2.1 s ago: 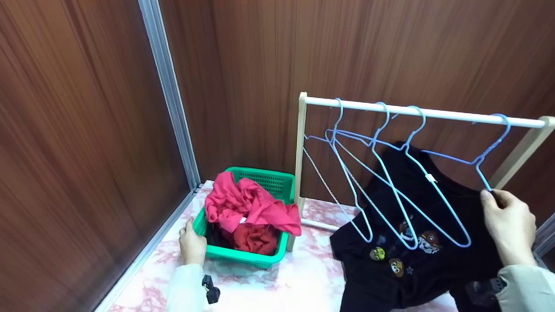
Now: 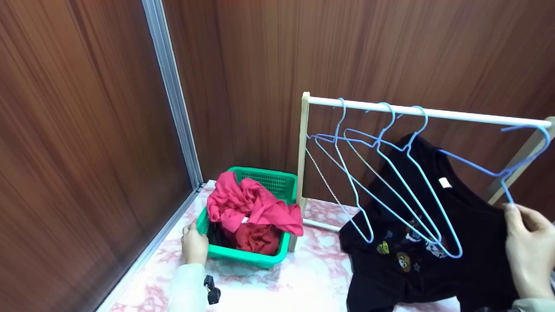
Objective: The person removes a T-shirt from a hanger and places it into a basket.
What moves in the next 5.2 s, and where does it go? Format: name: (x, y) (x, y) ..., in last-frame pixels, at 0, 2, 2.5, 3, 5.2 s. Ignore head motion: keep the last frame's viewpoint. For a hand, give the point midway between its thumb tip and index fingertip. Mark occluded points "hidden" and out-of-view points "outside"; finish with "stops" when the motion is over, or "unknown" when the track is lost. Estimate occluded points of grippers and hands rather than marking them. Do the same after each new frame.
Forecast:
black T-shirt with cartoon prints: (432, 243) (379, 274) (376, 277) (374, 279) (380, 283)
dark blue wire hanger: (500, 176) hidden hidden (402, 272) hidden
left hand: (204, 223) (343, 238) (356, 258) (350, 258) (326, 237)

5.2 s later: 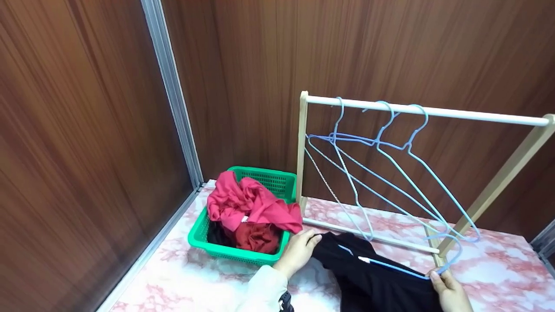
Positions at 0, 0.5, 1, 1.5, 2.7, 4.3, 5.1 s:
black T-shirt with cartoon prints: (380, 282) (381, 282) (381, 279) (372, 276) (352, 265) (348, 272) (351, 275)
dark blue wire hanger: hidden hidden hidden (410, 255) (392, 252) (472, 223) (483, 199)
left hand: (325, 235) (325, 240) (334, 237) (373, 252) (382, 280) (366, 303) (361, 295)

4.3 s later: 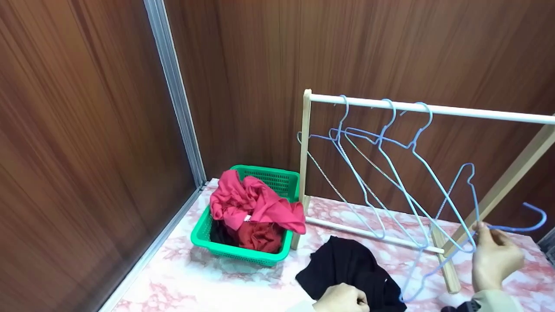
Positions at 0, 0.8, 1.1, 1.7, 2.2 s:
black T-shirt with cartoon prints: (351, 272) (354, 275) (359, 277) (364, 280) (355, 264)
dark blue wire hanger: (479, 224) (490, 199) (503, 176) (507, 156) (500, 161)
left hand: (370, 304) (365, 295) (364, 296) (365, 292) (343, 260)
right hand: (484, 220) (498, 192) (514, 176) (511, 154) (508, 165)

